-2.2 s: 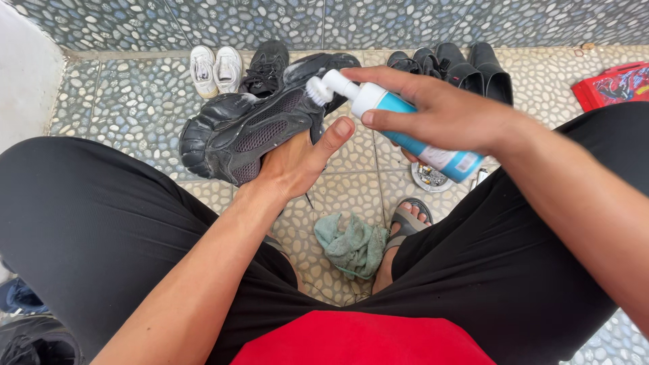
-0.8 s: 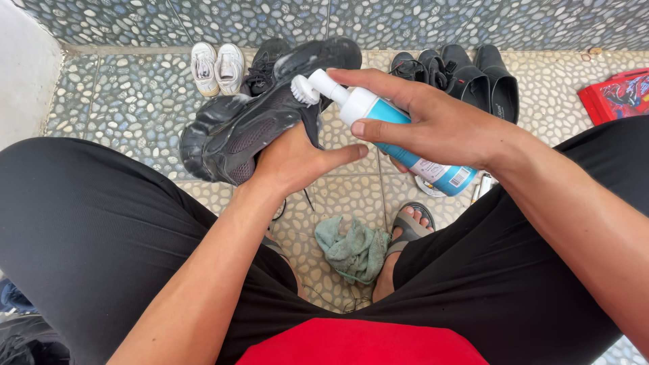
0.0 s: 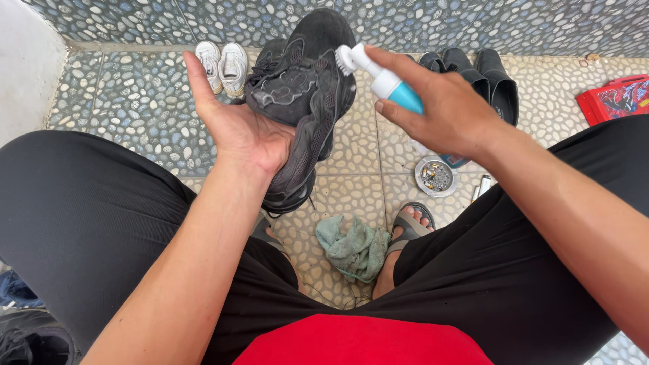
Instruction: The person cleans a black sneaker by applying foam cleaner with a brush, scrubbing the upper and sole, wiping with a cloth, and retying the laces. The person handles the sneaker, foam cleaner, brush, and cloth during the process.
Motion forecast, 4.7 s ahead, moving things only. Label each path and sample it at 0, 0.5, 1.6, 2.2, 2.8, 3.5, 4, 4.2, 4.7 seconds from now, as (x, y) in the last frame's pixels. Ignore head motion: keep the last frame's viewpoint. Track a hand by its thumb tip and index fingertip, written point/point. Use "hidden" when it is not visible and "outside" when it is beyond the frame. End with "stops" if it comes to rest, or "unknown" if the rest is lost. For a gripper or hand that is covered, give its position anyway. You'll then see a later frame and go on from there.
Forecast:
black mesh sneaker: (309, 106) (310, 114) (318, 123) (322, 118) (324, 119) (321, 129) (314, 126) (303, 131) (296, 146)
blue and white foam cleaner bottle with brush head: (408, 101) (411, 120) (399, 109) (410, 102) (419, 116) (410, 108) (411, 78) (392, 78) (388, 38)
left hand: (183, 55)/(291, 50) (189, 66)/(289, 64) (205, 63)/(308, 65) (223, 52)/(341, 65) (214, 55)/(315, 56) (214, 57)/(311, 65) (184, 68)/(301, 54) (188, 90)/(295, 70) (182, 103)/(277, 81)
right hand: (373, 119)/(358, 58) (375, 121)/(363, 69) (369, 103)/(362, 47) (380, 99)/(375, 43) (376, 109)/(369, 54) (386, 119)/(373, 71) (395, 107)/(391, 66) (391, 104)/(386, 76) (395, 65)/(397, 34)

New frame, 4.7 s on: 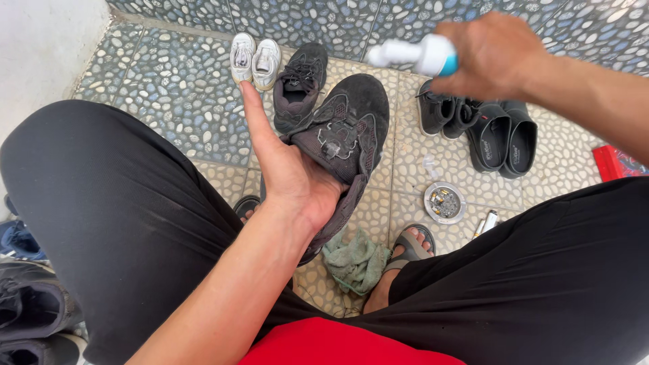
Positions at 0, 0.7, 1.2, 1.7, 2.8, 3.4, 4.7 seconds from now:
black mesh sneaker: (340, 150) (349, 139) (346, 154) (339, 156) (303, 176) (308, 164) (341, 130)
blue and white foam cleaner bottle with brush head: (442, 58) (444, 87) (434, 91) (450, 57) (407, 108) (447, 83) (452, 77)
left hand: (241, 88)/(332, 82) (236, 83)/(332, 65) (249, 101)/(340, 91) (268, 114)/(340, 96) (390, 167)/(356, 138) (402, 168)/(357, 135) (262, 102)/(354, 89)
right hand: (443, 86)/(451, 55) (441, 101)/(444, 64) (439, 106)/(443, 79) (444, 90)/(450, 54) (420, 122)/(421, 96) (434, 112)/(441, 85) (442, 106)/(455, 77)

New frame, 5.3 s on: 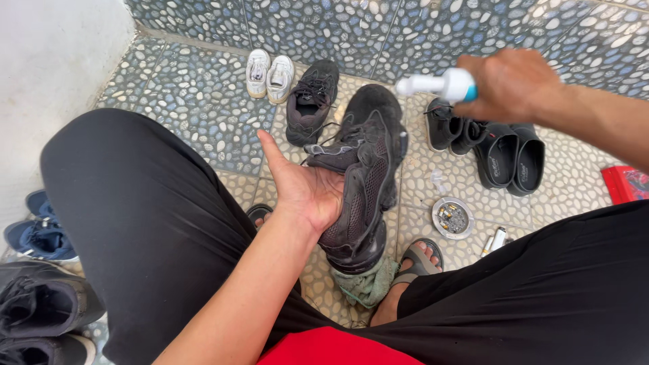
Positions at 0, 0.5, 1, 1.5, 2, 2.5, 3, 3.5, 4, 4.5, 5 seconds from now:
black mesh sneaker: (363, 174) (360, 170) (359, 173) (355, 171) (356, 175) (362, 169) (352, 117) (367, 125) (368, 110) (374, 104) (377, 109)
blue and white foam cleaner bottle with brush head: (462, 87) (462, 109) (450, 85) (454, 73) (450, 72) (418, 120) (431, 95) (466, 48) (458, 69) (481, 64) (476, 69)
left hand: (259, 134)/(354, 138) (257, 139)/(344, 135) (257, 139)/(338, 132) (257, 134)/(340, 131) (267, 127)/(350, 135) (282, 123)/(369, 132) (254, 100)/(351, 90) (273, 98)/(369, 100) (288, 82)/(386, 88) (298, 76)/(392, 80) (301, 77)/(395, 85)
right hand: (463, 118)/(467, 91) (450, 124)/(451, 97) (447, 120)/(446, 94) (447, 110)/(452, 78) (447, 102)/(455, 71) (431, 132)/(432, 104) (425, 132)/(432, 104) (444, 90)/(462, 57) (446, 114)/(455, 78) (453, 112)/(464, 74) (448, 113)/(465, 79)

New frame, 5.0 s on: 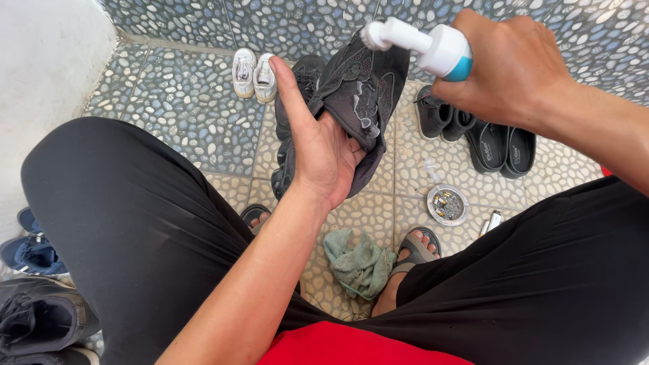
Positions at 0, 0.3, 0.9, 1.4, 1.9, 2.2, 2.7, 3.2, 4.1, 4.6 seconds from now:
black mesh sneaker: (355, 106) (352, 111) (368, 145) (364, 133) (357, 130) (308, 125) (322, 119) (309, 119) (338, 92) (353, 107)
blue and white foam cleaner bottle with brush head: (452, 59) (433, 85) (472, 92) (461, 89) (463, 67) (457, 70) (445, 92) (480, 75) (476, 64) (471, 96)
left hand: (273, 80)/(374, 80) (274, 83)/(368, 83) (257, 104)/(357, 97) (261, 95)/(370, 98) (336, 100)/(354, 89) (425, 145)/(385, 104) (437, 192)/(375, 104) (424, 197)/(364, 105) (211, 66)/(339, 57) (226, 90)/(333, 84)
right hand: (429, 104)/(443, 70) (428, 115)/(437, 77) (453, 132)/(453, 96) (455, 124)/(457, 88) (457, 97)/(475, 59) (457, 100)/(471, 63) (439, 119)/(447, 83) (459, 105)/(472, 73) (440, 76)/(453, 55) (425, 110)/(441, 91)

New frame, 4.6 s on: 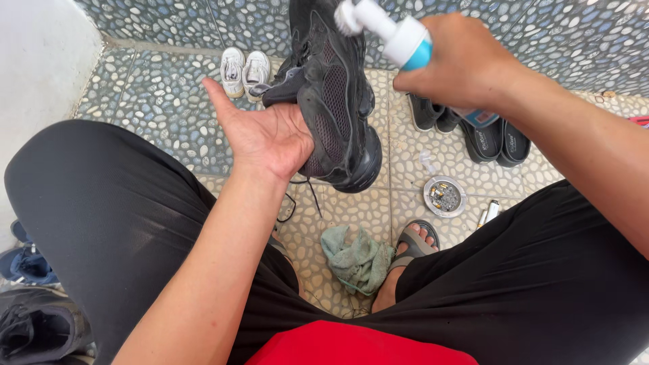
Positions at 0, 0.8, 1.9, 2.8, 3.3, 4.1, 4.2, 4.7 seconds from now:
black mesh sneaker: (333, 91) (272, 63) (241, 66) (298, 89) (269, 74) (210, 27) (211, 30) (221, 46)
blue and white foam cleaner bottle with brush head: (426, 59) (401, 119) (363, 132) (362, 49) (364, 118) stops
light green cloth: (357, 260) (357, 260) (357, 260) (357, 260) (357, 260) (400, 45) (376, 38) (361, 103)
left hand: (197, 81)/(310, 69) (170, 96)/(254, 60) (152, 101)/(214, 64) (249, 72)/(302, 77) (214, 64)/(267, 64) (69, 2)/outside outside (109, 16)/(226, 1)
right hand: (405, 89)/(421, 69) (385, 142)/(399, 116) (355, 156)/(369, 138) (375, 93)/(389, 72) (346, 197)/(369, 185) outside/(351, 27) (416, 7)/(348, 27) (360, 84)/(332, 104)

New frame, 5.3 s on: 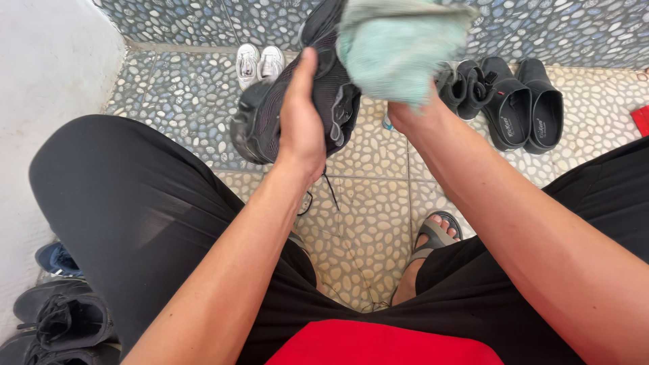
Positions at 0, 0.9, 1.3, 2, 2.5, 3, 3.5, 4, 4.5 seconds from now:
black mesh sneaker: (314, 91) (281, 111) (290, 105) (305, 120) (312, 96) (331, 72) (313, 64) (276, 64) (275, 61)
light green cloth: (401, 49) (334, 96) (374, 82) (384, 82) (399, 93) (364, 100) (349, 102) (330, 95) (341, 138)
left hand: (310, 55)/(345, 58) (350, 152)/(352, 146) (357, 125)/(355, 115) (368, 128)/(365, 123) (328, 80)/(358, 81) (285, 69)/(324, 58) (268, 46)/(303, 42) (256, 73)/(272, 54) (224, 66)/(260, 37)
right hand: (388, 22)/(380, 8) (330, 84)/(339, 49) (368, 76)/(365, 75) (380, 86)/(372, 89) (428, 73)/(401, 73) (377, 85)/(351, 92) (358, 83)/(374, 63) (338, 101)/(346, 88) (370, 94)/(331, 105)

